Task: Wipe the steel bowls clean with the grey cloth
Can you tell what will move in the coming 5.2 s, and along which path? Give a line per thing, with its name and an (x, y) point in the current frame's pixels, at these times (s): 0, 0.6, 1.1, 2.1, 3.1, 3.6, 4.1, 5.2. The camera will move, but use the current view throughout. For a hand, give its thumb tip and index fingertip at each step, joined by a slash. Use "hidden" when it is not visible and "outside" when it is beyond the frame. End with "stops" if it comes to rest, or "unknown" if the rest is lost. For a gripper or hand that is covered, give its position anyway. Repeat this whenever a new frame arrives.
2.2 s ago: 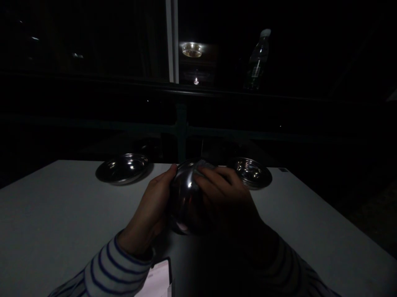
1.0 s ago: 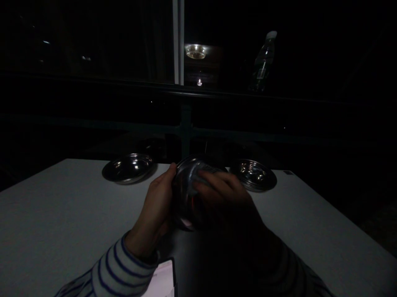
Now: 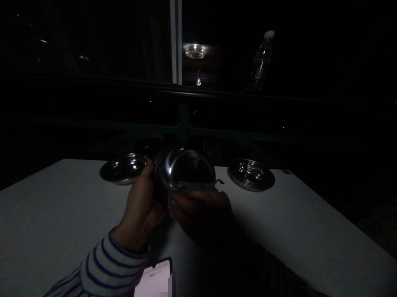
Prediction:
steel bowl: (184, 181) (196, 193) (194, 192) (187, 178) (196, 190) (199, 189) (202, 193) (197, 195)
grey cloth: (188, 189) (212, 166) (209, 166) (183, 189) (212, 181) (216, 180) (200, 197) (209, 184)
left hand: (158, 163)/(166, 161) (180, 168)/(186, 172) (175, 166)/(182, 170) (160, 167)/(168, 161) (172, 166)/(181, 171) (170, 167)/(180, 169) (177, 169)/(185, 173) (176, 171)/(183, 174)
right hand: (184, 221)/(172, 207) (215, 183)/(206, 172) (210, 186)/(202, 173) (182, 217)/(171, 203) (207, 192)/(205, 188) (212, 194)/(210, 186) (205, 201)/(200, 192) (203, 196)/(200, 190)

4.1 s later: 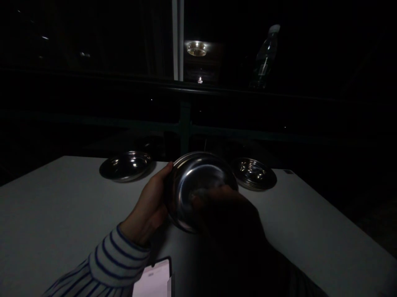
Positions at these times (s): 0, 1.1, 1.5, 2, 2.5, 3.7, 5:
steel bowl: (202, 192) (197, 194) (197, 191) (200, 192) (197, 194) (193, 182) (198, 184)
grey cloth: (200, 196) (209, 182) (199, 192) (203, 189) (205, 186) (201, 192) (205, 184)
left hand: (176, 166)/(185, 170) (175, 169)/(182, 172) (173, 168)/(181, 170) (174, 167)/(182, 171) (175, 169)/(185, 173) (169, 165)/(177, 165) (166, 162)/(177, 163)

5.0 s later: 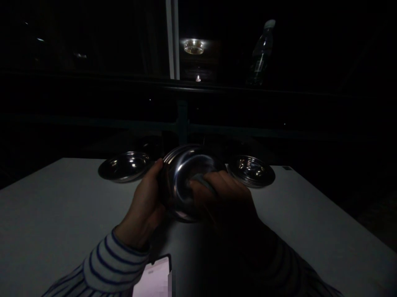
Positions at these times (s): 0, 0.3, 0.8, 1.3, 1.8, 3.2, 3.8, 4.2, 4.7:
steel bowl: (195, 182) (190, 178) (183, 170) (189, 175) (188, 175) (195, 187) (195, 188) (193, 185) (190, 183)
grey cloth: (200, 181) (198, 183) (204, 184) (195, 188) (212, 176) (202, 182) (209, 178) (212, 173) (215, 172)
left hand: (162, 162)/(173, 162) (158, 158)/(169, 158) (154, 157)/(162, 155) (154, 158)/(163, 157) (157, 158)/(167, 157) (169, 164)/(177, 168) (170, 163)/(177, 168) (167, 163)/(176, 167) (165, 162)/(174, 165)
right hand: (195, 196)/(190, 187) (196, 196)/(190, 188) (197, 197)/(192, 190) (199, 195)/(194, 189) (201, 192)/(197, 185) (201, 192)/(198, 183) (207, 185)/(204, 178) (210, 181)/(207, 174) (211, 180)/(209, 174)

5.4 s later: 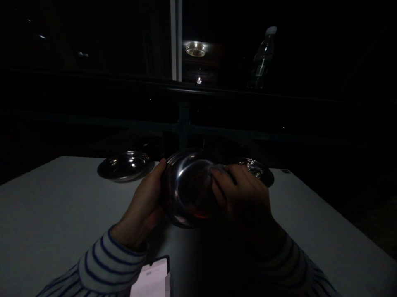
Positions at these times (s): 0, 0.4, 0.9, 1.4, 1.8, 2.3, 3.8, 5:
steel bowl: (194, 188) (187, 181) (183, 178) (189, 185) (186, 182) (185, 180) (191, 186) (192, 189)
grey cloth: (220, 171) (218, 175) (204, 188) (215, 176) (203, 184) (199, 181) (209, 174) (209, 174)
left hand: (165, 163)/(175, 166) (159, 160)/(169, 162) (157, 159)/(166, 159) (162, 160)/(172, 164) (160, 160)/(170, 163) (158, 159)/(167, 161) (165, 160)/(173, 165) (170, 165)/(178, 169)
right hand: (216, 179)/(213, 173) (212, 183)/(211, 181) (205, 192)/(203, 189) (207, 187)/(204, 183) (202, 193)/(199, 188) (201, 197)/(195, 182) (209, 182)/(205, 173) (203, 187)/(200, 178)

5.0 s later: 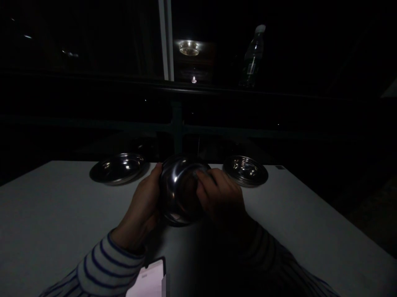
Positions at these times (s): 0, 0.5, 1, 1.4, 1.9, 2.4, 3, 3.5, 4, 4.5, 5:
steel bowl: (186, 189) (184, 186) (177, 177) (181, 180) (182, 182) (188, 183) (181, 178) (182, 182) (185, 187) stops
grey cloth: (202, 173) (193, 185) (188, 190) (206, 173) (206, 176) (215, 167) (204, 182) (206, 172) (185, 189) (202, 173) (191, 186)
left hand: (163, 165)/(172, 170) (159, 166)/(168, 167) (150, 160)/(159, 160) (155, 162)/(164, 163) (156, 162)/(165, 164) (159, 162)/(169, 165) (151, 159)/(161, 160) (156, 161)/(166, 164) (161, 164)/(171, 168) (164, 165)/(172, 169) (164, 165)/(171, 170)
right hand: (197, 186)/(193, 177) (190, 196)/(185, 184) (188, 201)/(184, 191) (203, 184)/(199, 175) (200, 188)/(196, 180) (213, 179)/(209, 167) (201, 193)/(197, 187) (203, 188)/(199, 180) (191, 197)/(186, 184) (196, 191)/(191, 180) (193, 196)/(188, 185)

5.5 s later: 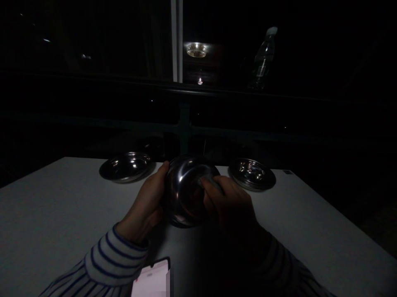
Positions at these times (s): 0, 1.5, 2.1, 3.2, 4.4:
steel bowl: (193, 191) (188, 186) (185, 184) (192, 192) (193, 197)
grey cloth: (210, 181) (195, 185) (212, 185) (195, 178) (192, 177)
left hand: (171, 165)/(179, 170) (165, 162)/(175, 167) (162, 161)/(172, 163) (169, 166)/(180, 169) (177, 169)/(188, 175)
right hand: (204, 193)/(199, 183) (197, 202)/(193, 185) (218, 177)/(211, 172) (185, 214)/(179, 192) (188, 205)/(183, 186)

